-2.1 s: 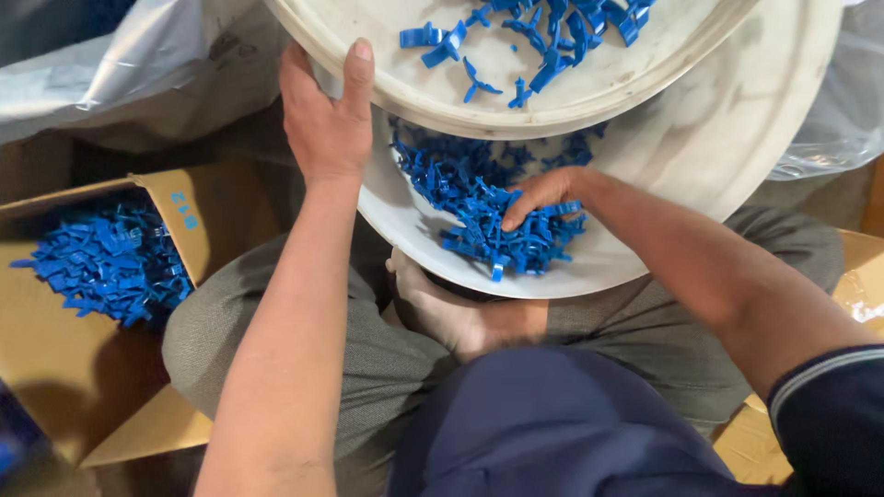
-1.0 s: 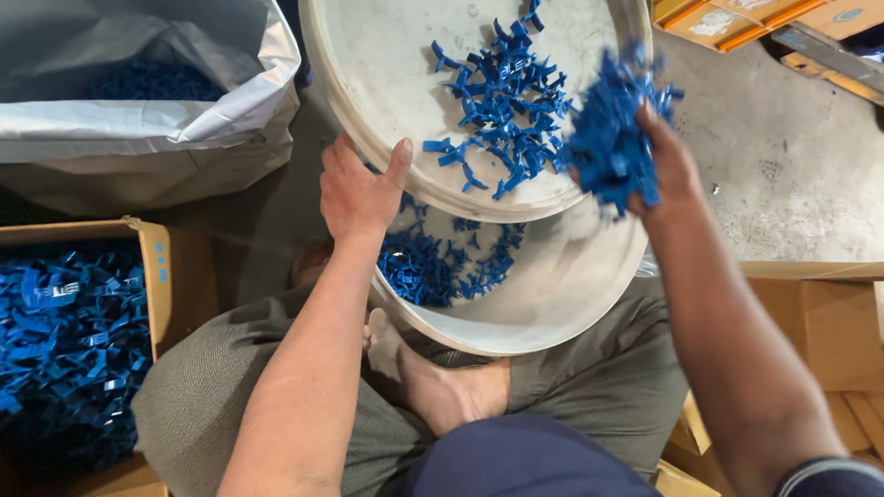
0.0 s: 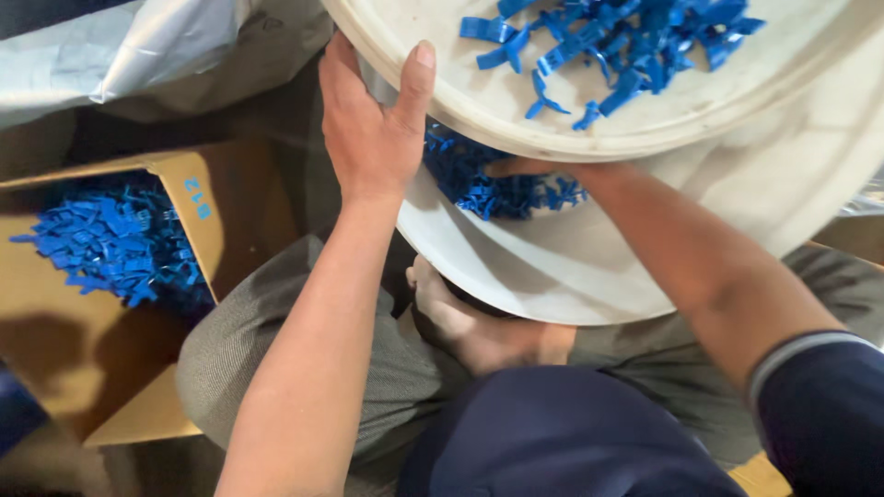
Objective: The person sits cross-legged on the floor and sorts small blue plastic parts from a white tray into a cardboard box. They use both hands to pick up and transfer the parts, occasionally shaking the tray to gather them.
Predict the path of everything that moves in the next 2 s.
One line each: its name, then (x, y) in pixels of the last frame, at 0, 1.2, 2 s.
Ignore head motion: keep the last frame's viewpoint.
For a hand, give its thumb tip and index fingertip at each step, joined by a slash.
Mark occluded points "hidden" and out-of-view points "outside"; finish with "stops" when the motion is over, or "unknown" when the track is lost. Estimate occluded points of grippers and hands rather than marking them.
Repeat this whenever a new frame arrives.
round white tray: (594, 58) (596, 57) (611, 80)
handful of blue plastic parts: hidden (526, 235) (627, 244)
left hand: (428, 60)/(353, 19) (429, 65)/(377, 37) (434, 64)/(365, 21)
right hand: (493, 161)/(494, 117) (482, 171)/(503, 143) (605, 235)/(577, 215)

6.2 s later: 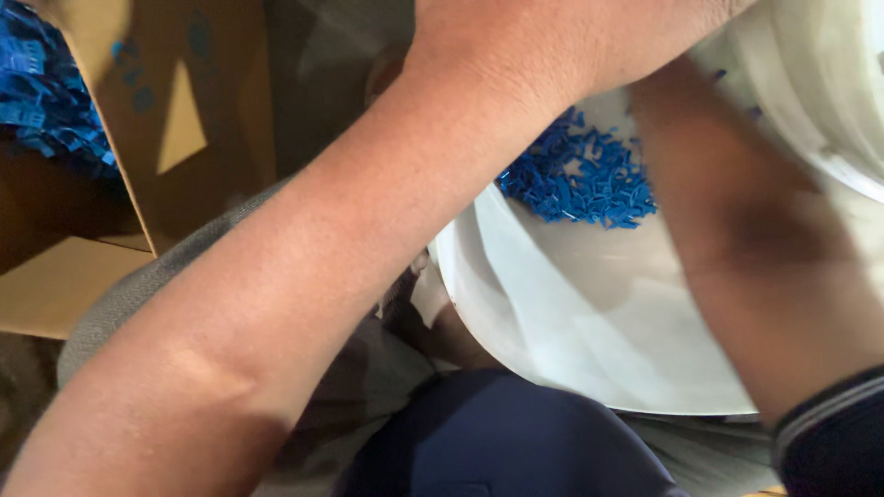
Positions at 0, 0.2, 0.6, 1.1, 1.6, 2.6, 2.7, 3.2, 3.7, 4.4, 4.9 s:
round white tray: (826, 76) (845, 83) outside outside outside outside outside outside outside outside outside
handful of blue plastic parts: hidden hidden hidden (568, 226) (585, 278) hidden hidden hidden hidden hidden hidden
handful of blue plastic parts: hidden hidden hidden hidden hidden hidden hidden hidden hidden (543, 235) (557, 251)
left hand: (685, 44)/(618, 43) (710, 17)/(637, 20) unknown

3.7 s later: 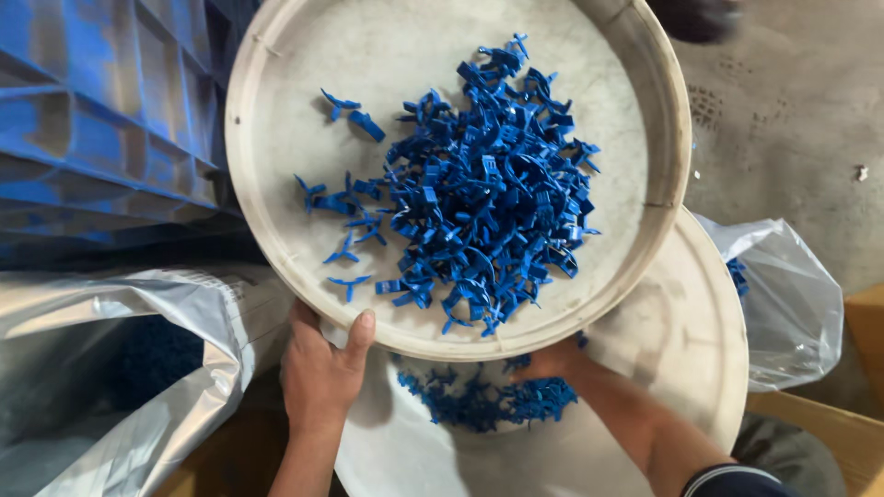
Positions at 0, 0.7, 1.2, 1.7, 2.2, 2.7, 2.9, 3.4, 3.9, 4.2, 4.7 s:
round white tray: (459, 152) (421, 175) (400, 168) (388, 150) (439, 260) (454, 313) (457, 314) (469, 313) (463, 304) (443, 320) (459, 315)
handful of blue plastic parts: hidden (521, 436) (523, 449) (538, 459) (585, 256) hidden hidden hidden hidden hidden hidden
left hand: (374, 312)/(311, 286) (362, 312)/(311, 289) (354, 306)/(297, 278) (362, 294)/(307, 268) (359, 320)/(280, 289) (350, 319)/(283, 295) (347, 335)/(292, 302) (345, 344)/(299, 308) (345, 334)/(292, 306) (339, 332)/(297, 309) (347, 329)/(326, 317)
right hand: (518, 383)/(509, 329) (510, 463)/(510, 443) (508, 479)/(496, 459) (536, 443)/(504, 425) (603, 253)/(590, 235) unknown

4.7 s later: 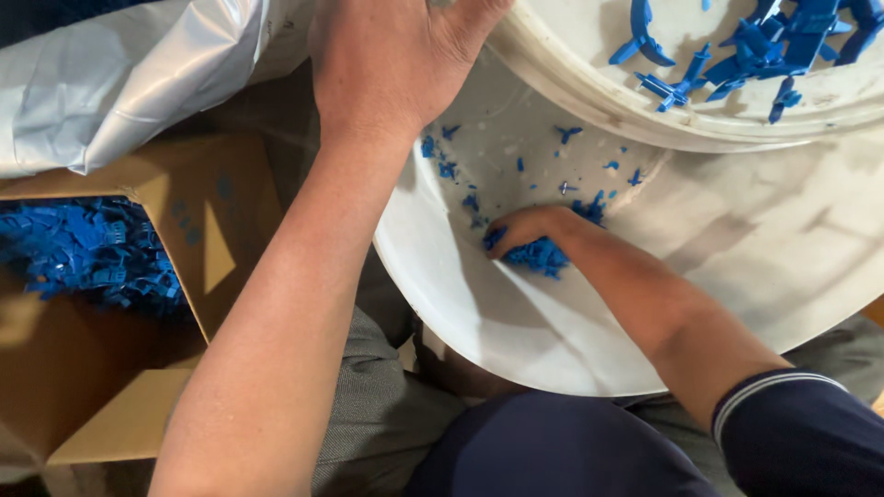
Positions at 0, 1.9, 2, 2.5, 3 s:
round white tray: (698, 62) hidden outside outside outside
right hand: (489, 259)/(488, 236) (607, 346)/(610, 306) (645, 296)/(633, 254) (454, 101)/(443, 69) (416, 111)/(400, 77)

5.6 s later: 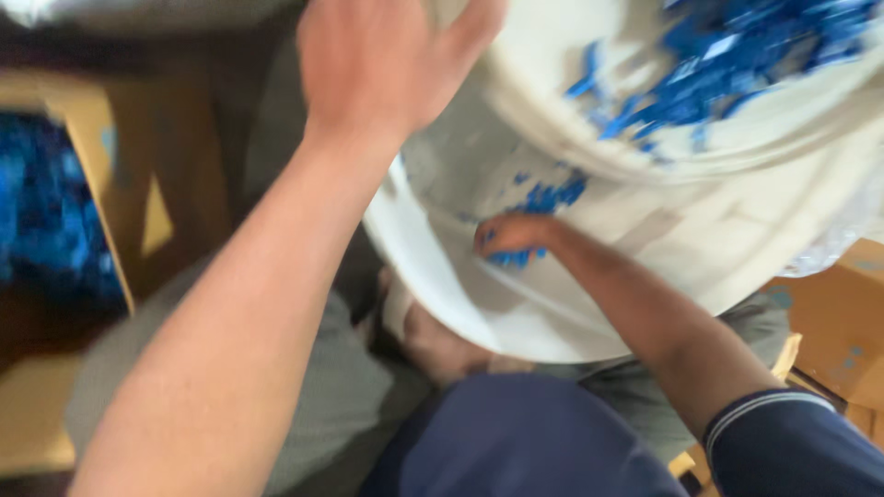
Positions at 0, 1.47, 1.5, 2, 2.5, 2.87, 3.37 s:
round white tray: (677, 76) (710, 129) (709, 128) (718, 115) (795, 31) outside (837, 33)
handful of blue plastic parts: hidden hidden hidden (480, 214) (507, 279) (559, 328) hidden
left hand: (498, 4)/outside (509, 44)/(451, 22) (509, 44)/(451, 22) (522, 47)/outside (543, 5)/outside (557, 5)/outside outside
right hand: (483, 254)/(481, 248) (637, 105)/(649, 99) (634, 103)/(647, 97) (482, 229)/(491, 212) (495, 291)/(482, 273) (566, 333)/(547, 310) (852, 193)/(829, 185)

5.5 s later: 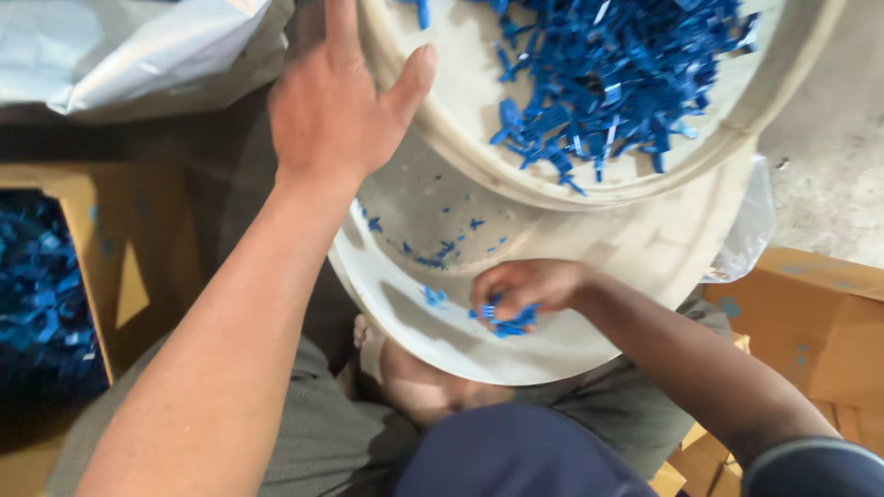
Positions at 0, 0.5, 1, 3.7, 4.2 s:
round white tray: (594, 83) (557, 95) (520, 106) hidden outside
right hand: (501, 315)/(486, 316) (556, 205)/(546, 177) (384, 225)/(385, 219) (415, 273)/(417, 269) (422, 306)/(417, 295)

